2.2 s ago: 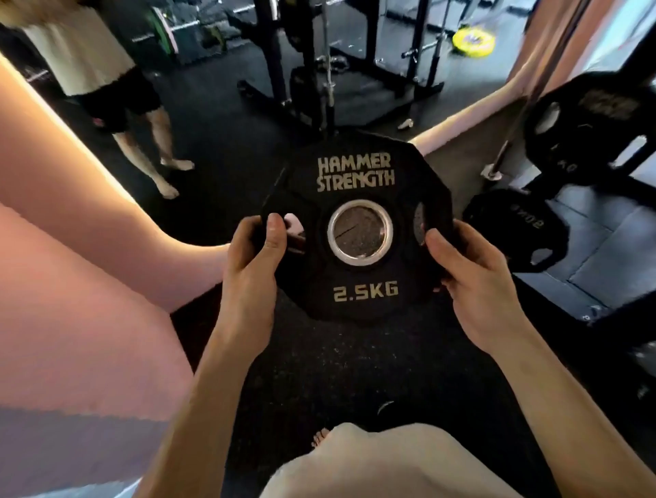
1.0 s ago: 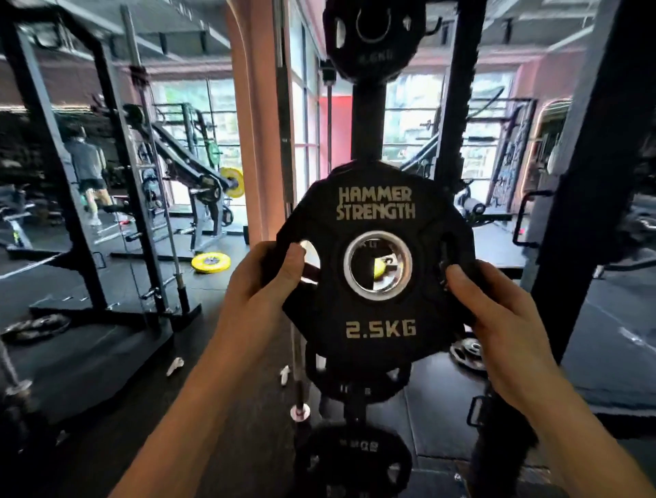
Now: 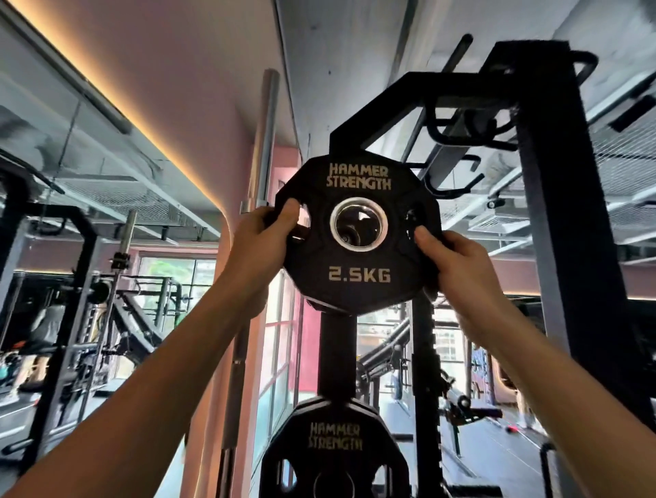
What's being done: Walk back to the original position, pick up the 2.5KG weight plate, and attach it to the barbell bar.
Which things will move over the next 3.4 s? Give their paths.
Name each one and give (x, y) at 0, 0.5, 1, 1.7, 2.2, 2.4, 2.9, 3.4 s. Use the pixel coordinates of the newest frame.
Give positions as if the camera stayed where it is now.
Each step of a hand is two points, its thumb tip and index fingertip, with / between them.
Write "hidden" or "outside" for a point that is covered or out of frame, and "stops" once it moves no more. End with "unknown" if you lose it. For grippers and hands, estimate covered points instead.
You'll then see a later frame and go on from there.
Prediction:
black 2.5KG weight plate: (359, 230) (344, 245) (340, 261) (339, 266) (333, 318) hidden hidden hidden
left hand: (294, 200)/(302, 215) (293, 201)/(308, 220) (302, 229)/(311, 251) (298, 281)/(295, 280) (267, 487)/(277, 473) outside outside unknown
right hand: (419, 228)/(409, 245) (391, 228)/(380, 248) (381, 244)/(373, 255) (393, 281)/(380, 295) (395, 485)/(385, 493) outside outside unknown

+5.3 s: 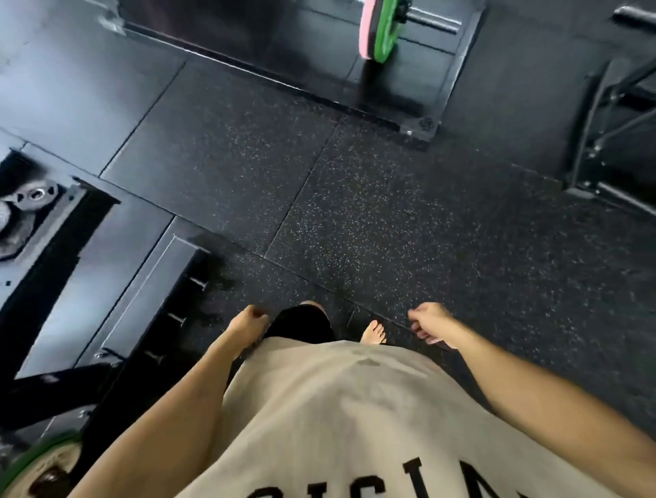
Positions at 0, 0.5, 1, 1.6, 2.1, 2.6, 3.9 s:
left hand: (265, 317)/(265, 321) (209, 200)/(210, 206) (141, 133)/(146, 143) (35, 118)/(47, 128) outside outside (12, 202)/(6, 203)
right hand: (407, 309)/(408, 315) (318, 142)/(321, 149) (208, 55)/(212, 59) (50, 29)/(59, 34) outside outside (42, 184)/(52, 183)

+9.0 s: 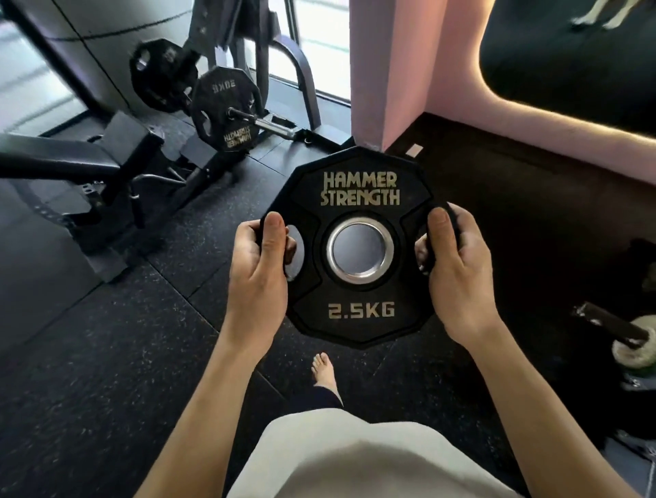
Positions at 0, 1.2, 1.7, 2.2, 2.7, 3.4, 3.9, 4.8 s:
black 2.5KG weight plate: (360, 249) outside outside outside outside outside hidden hidden
left hand: (277, 208)/(289, 230) outside outside outside outside outside unknown
right hand: (437, 204)/(422, 201) outside outside outside outside outside unknown

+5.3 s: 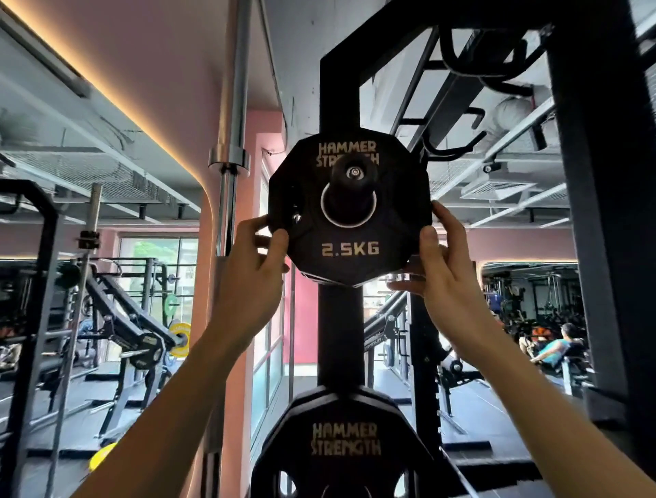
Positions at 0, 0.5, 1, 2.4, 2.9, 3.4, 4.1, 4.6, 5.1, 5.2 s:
black 2.5KG weight plate: (350, 206) (334, 259) hidden hidden hidden hidden hidden hidden hidden hidden
left hand: (280, 224)/(277, 217) outside unknown
right hand: (426, 223)/(425, 197) outside outside unknown

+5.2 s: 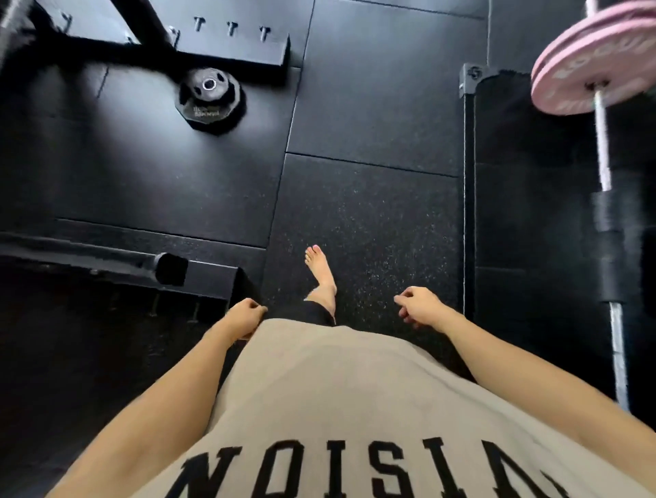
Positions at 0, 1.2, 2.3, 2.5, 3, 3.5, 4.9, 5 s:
black 2.5KG weight plate: (209, 84) (209, 84) (209, 84) (209, 84) (208, 85) (181, 38) outside outside
left hand: (264, 306)/(261, 313) (169, 47)/(173, 48) (180, 84)/(182, 89) (189, 90)/(187, 97) (193, 91)/(188, 94) (166, 46)/(159, 47) outside outside
right hand: (396, 295)/(397, 301) outside (214, 56)/(218, 58) (218, 73)/(224, 76) (218, 76)/(226, 77) (194, 29)/(201, 32) outside outside

